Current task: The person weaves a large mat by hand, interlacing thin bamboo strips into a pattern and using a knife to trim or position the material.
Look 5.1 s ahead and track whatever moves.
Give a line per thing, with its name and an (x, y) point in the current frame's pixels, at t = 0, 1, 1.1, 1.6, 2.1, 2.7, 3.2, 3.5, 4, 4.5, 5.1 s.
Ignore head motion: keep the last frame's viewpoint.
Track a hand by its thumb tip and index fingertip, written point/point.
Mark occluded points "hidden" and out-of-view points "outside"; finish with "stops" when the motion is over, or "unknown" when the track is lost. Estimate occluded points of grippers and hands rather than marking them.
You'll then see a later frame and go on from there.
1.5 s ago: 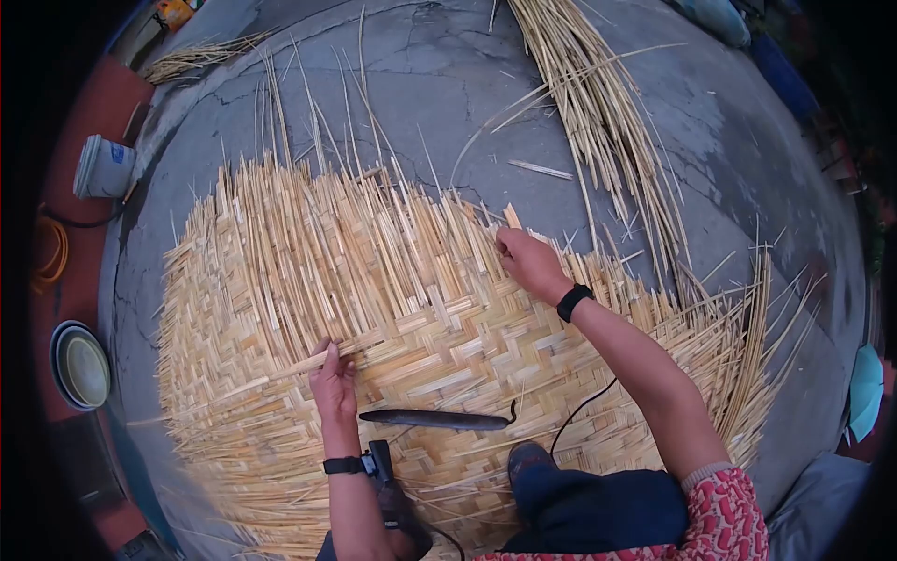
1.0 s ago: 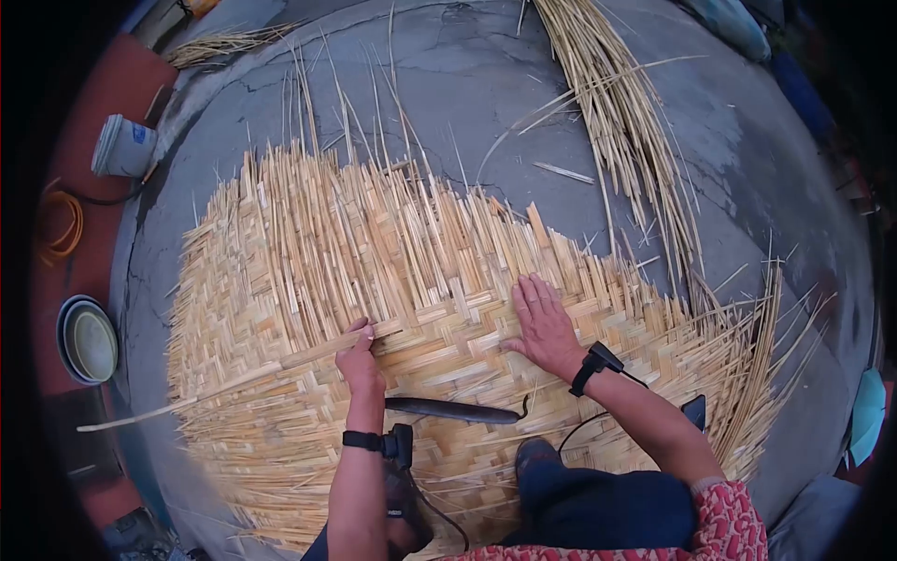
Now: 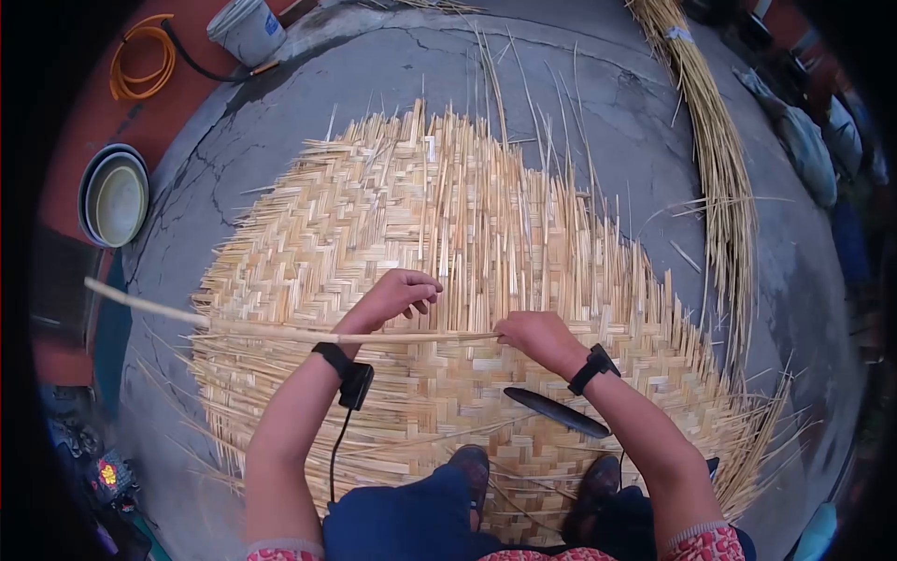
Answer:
long flat bamboo strip: (308, 335) (546, 193) (547, 194) (485, 187) (342, 317) (439, 211) (372, 268) (338, 299) (313, 321) hidden hidden
left hand: (434, 288)/(440, 290) (473, 292)/(478, 282) (472, 290)/(476, 281) (443, 272)/(453, 255) (366, 325)/(362, 319) (408, 295)/(413, 287) (375, 296)/(368, 280) (349, 302)/(345, 293) (307, 335)/(299, 336) (482, 360)/(451, 320) (449, 378)/(448, 346)
right hand: (505, 340)/(504, 334) (520, 319)/(521, 316) (519, 317)/(520, 313) (491, 321)/(492, 308) (449, 316)/(447, 295) (440, 313)/(445, 314) (438, 316)/(434, 311) (453, 320)/(438, 303) (499, 328)/(488, 308) (533, 373)/(521, 363) (714, 518)/(714, 513)

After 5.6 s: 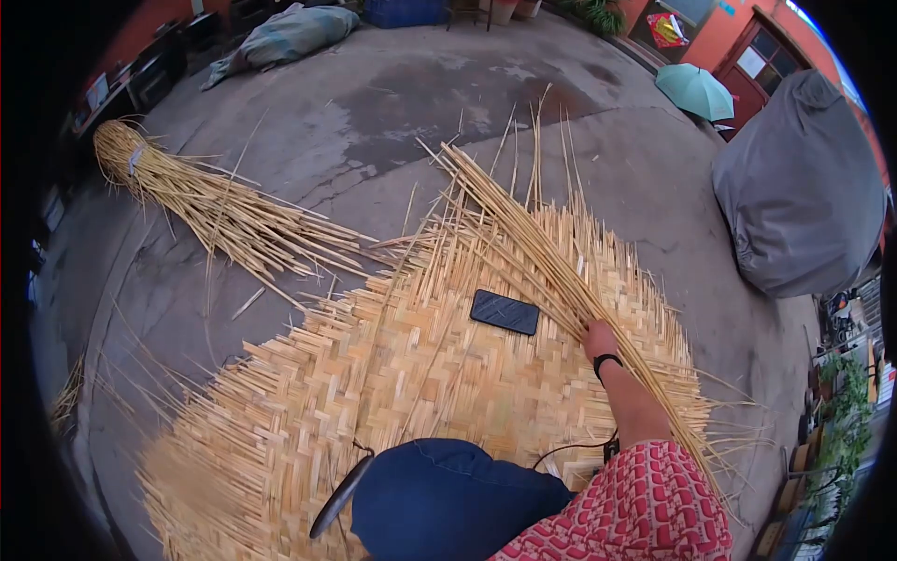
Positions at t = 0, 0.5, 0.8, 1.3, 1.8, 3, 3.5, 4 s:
long thin bamboo strip: hidden (593, 299) hidden (222, 518) (264, 543) outside hidden hidden

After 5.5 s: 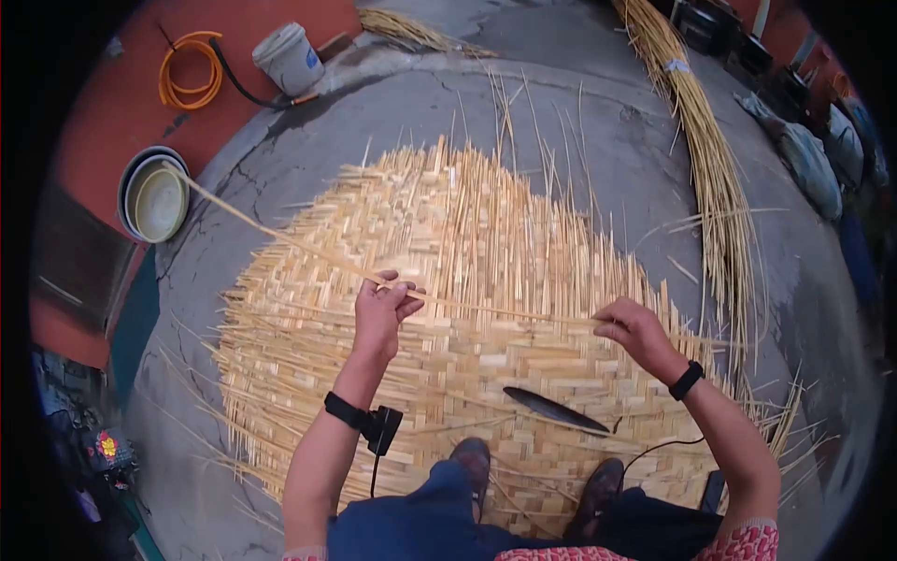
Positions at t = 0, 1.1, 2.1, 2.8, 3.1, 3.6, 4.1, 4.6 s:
long flat bamboo strip: (448, 302) (448, 326) (417, 304) (530, 251) (512, 244) (474, 209) (405, 306) (468, 226)
left hand: (403, 283)/(398, 273) (407, 309)/(401, 310) (413, 290)/(415, 281) (470, 271)/(472, 268) (474, 285)/(475, 282) (460, 287)/(464, 267) (355, 277)/(370, 277) (409, 271)/(430, 286)
right hand: (599, 331)/(598, 318) (534, 346)/(537, 342) (512, 368)/(512, 360) (514, 317)/(514, 310) (503, 295)/(501, 290) (488, 292)/(483, 291) (465, 316)/(468, 305) (442, 301)/(443, 295)

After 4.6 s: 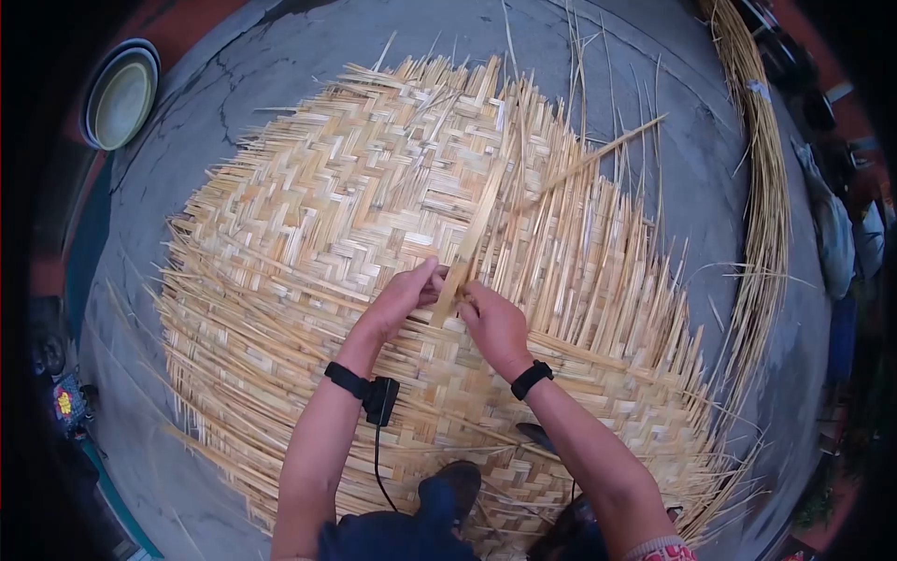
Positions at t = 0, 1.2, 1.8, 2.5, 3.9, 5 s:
long flat bamboo strip: (526, 206) hidden (491, 328) (636, 321) (680, 231) (712, 376)
left hand: (426, 254)/(448, 274) (395, 288)/(379, 255) (483, 354)/(480, 315) (544, 308)/(540, 305) (602, 302)/(592, 317) unknown
right hand: (465, 306)/(468, 295) (567, 340)/(572, 336) (538, 344)/(548, 336) (763, 391)/(777, 387) (625, 351)/(630, 319) (696, 373)/(702, 359)

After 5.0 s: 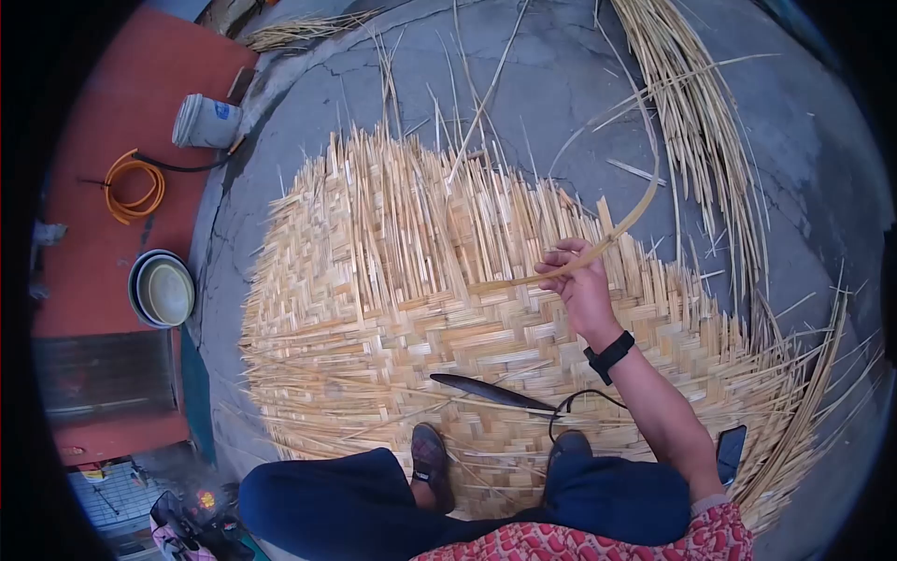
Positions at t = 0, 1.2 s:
long flat bamboo strip: (596, 252) (500, 204)
right hand: (562, 262)/(555, 243) (479, 269)/(482, 260)

